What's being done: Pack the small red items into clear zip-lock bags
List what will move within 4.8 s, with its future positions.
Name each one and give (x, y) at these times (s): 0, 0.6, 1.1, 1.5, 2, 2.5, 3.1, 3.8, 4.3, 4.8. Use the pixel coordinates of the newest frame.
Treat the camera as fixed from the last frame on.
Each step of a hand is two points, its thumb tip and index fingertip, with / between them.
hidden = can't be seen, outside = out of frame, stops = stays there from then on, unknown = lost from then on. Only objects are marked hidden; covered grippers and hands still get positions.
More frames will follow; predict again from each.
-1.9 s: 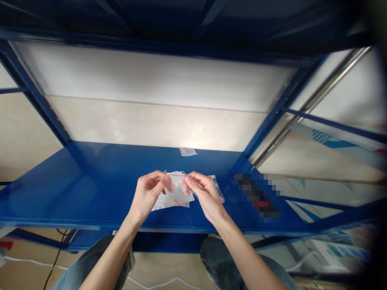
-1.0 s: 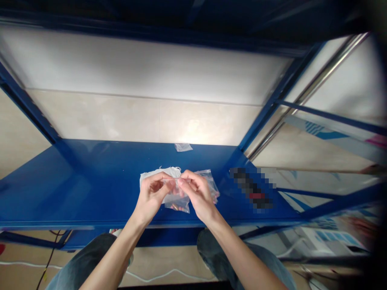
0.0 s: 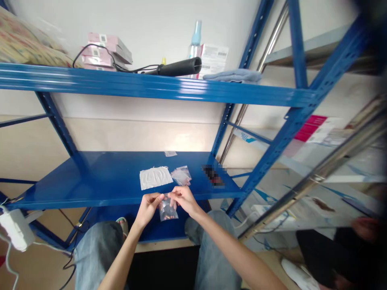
clear zip-lock bag: (168, 208) (181, 176) stops
left hand: (165, 194)/(165, 204) (182, 193)/(184, 176) (190, 195)/(190, 179) (188, 241)/(191, 223) (178, 264)/(183, 247) (173, 273)/(181, 255) (161, 262)/(170, 269) (147, 232)/(146, 245) unknown
right hand: (168, 192)/(171, 198) (182, 165)/(183, 167) (210, 170)/(220, 166) (204, 173)/(213, 169) (204, 174)/(217, 167) (204, 173)/(217, 167) (206, 195)/(206, 185) (177, 219)/(170, 208) (176, 227)/(166, 215) (169, 238)/(164, 244)

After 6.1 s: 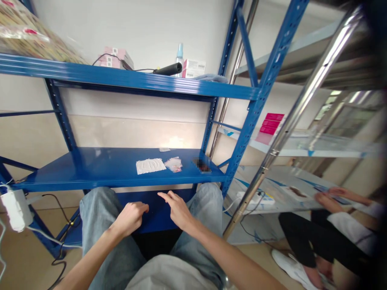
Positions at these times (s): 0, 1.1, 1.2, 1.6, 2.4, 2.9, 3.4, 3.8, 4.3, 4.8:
clear zip-lock bag: (174, 164) (174, 164) (174, 164) (174, 164) (174, 164) (174, 164) (174, 164) (177, 160) (154, 193) (148, 195)
left hand: (140, 211)/(147, 215) (145, 211)/(151, 213) (144, 212)/(151, 213) (145, 211)/(152, 215) (139, 216)/(150, 200) (144, 220)/(150, 209) (145, 222)/(152, 210) (146, 214)/(151, 206) (146, 195)/(152, 193) (151, 200)/(147, 200)
right hand: (175, 207)/(158, 195) (172, 197)/(167, 200) (173, 198)/(168, 200) (172, 203)/(167, 203) (173, 206)/(165, 189) (167, 208)/(165, 190) (171, 170)/(169, 163) (175, 167)/(176, 158) (155, 218)/(156, 196) (159, 206)/(157, 193)

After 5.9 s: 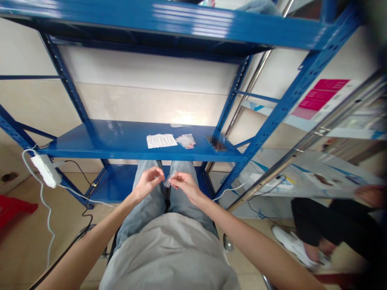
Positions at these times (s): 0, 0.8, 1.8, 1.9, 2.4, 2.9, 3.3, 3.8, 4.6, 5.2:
clear zip-lock bag: (170, 180) (166, 191) (169, 185) (170, 184) (176, 168) (169, 173) (171, 172) (158, 129) (158, 130) (159, 126)
left hand: (165, 176)/(164, 177) (169, 190)/(168, 192) (164, 188)/(163, 192) (165, 187)/(164, 192) (165, 176)/(166, 174) (167, 174)/(167, 176) (166, 176)/(166, 177) (156, 133)/(153, 132) (156, 129)/(158, 128) (158, 122)/(158, 122)
right hand: (168, 180)/(171, 182) (168, 188)/(167, 195) (176, 184)/(177, 186) (175, 184)/(175, 185) (183, 169)/(185, 164) (176, 173)/(178, 168) (177, 171)/(178, 168) (173, 134)/(172, 130) stops

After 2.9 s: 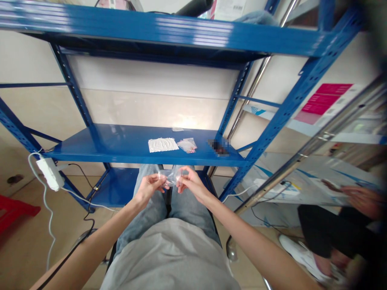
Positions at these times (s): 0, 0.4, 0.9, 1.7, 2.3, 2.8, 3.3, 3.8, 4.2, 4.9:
clear zip-lock bag: (169, 176) (171, 175) (160, 133) (159, 134) (160, 130) (141, 144) stops
clear zip-lock bag: hidden hidden hidden hidden hidden hidden (186, 142) (183, 139) (170, 174) (168, 178)
left hand: (168, 178)/(168, 179) (167, 180)/(166, 180) (157, 136)/(154, 135) (158, 132)/(159, 131) (159, 125)/(159, 126) (144, 144)/(140, 146) (147, 149)/(146, 145) (156, 153)/(156, 146) (168, 173)/(168, 178) (171, 176)/(171, 182)
right hand: (177, 177)/(179, 172) (177, 175)/(179, 171) (174, 138)/(173, 134) (173, 141)/(172, 134) (172, 140)/(171, 136) (174, 139)/(170, 135) (189, 145)/(188, 140) (187, 145)/(182, 140) (177, 175)/(169, 174) (170, 178)/(169, 179)

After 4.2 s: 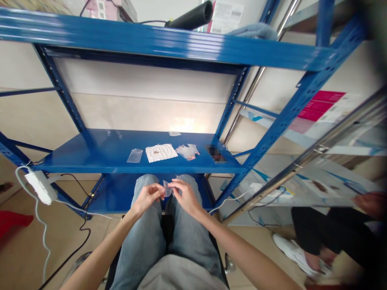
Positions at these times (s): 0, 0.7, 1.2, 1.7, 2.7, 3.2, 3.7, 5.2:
clear zip-lock bag: (167, 188) (165, 194) (167, 198) (167, 201) (168, 186) (169, 187) (169, 187) (159, 142)
left hand: (165, 189)/(166, 193) (169, 193)/(169, 198) (171, 197)/(168, 203) (164, 203)/(162, 207) (154, 186)/(157, 186) (162, 192)/(163, 191) (163, 193)/(163, 193) (155, 139)/(156, 141)
right hand: (174, 189)/(167, 188) (168, 195)/(167, 195) (168, 196)/(168, 201) (172, 200)/(173, 204) (175, 191)/(179, 192) (178, 184)/(180, 186) (178, 183)/(179, 185) (179, 194)/(172, 183)

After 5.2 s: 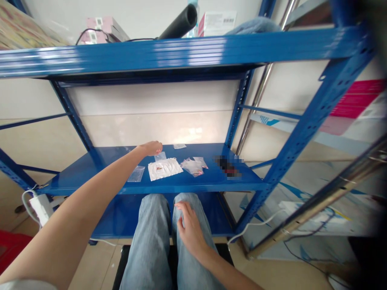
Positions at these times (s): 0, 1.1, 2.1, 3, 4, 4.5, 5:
clear zip-lock bag: (160, 156) (161, 151) hidden (138, 170) stops
clear zip-lock bag: hidden hidden hidden (198, 164) (199, 162) (168, 186) (164, 218)
right hand: (184, 220)/(174, 206) (184, 221)/(172, 209) (200, 169)/(199, 165) (201, 169)/(200, 165) (203, 167)/(202, 164) (183, 198)/(177, 188) (173, 219)/(169, 219)

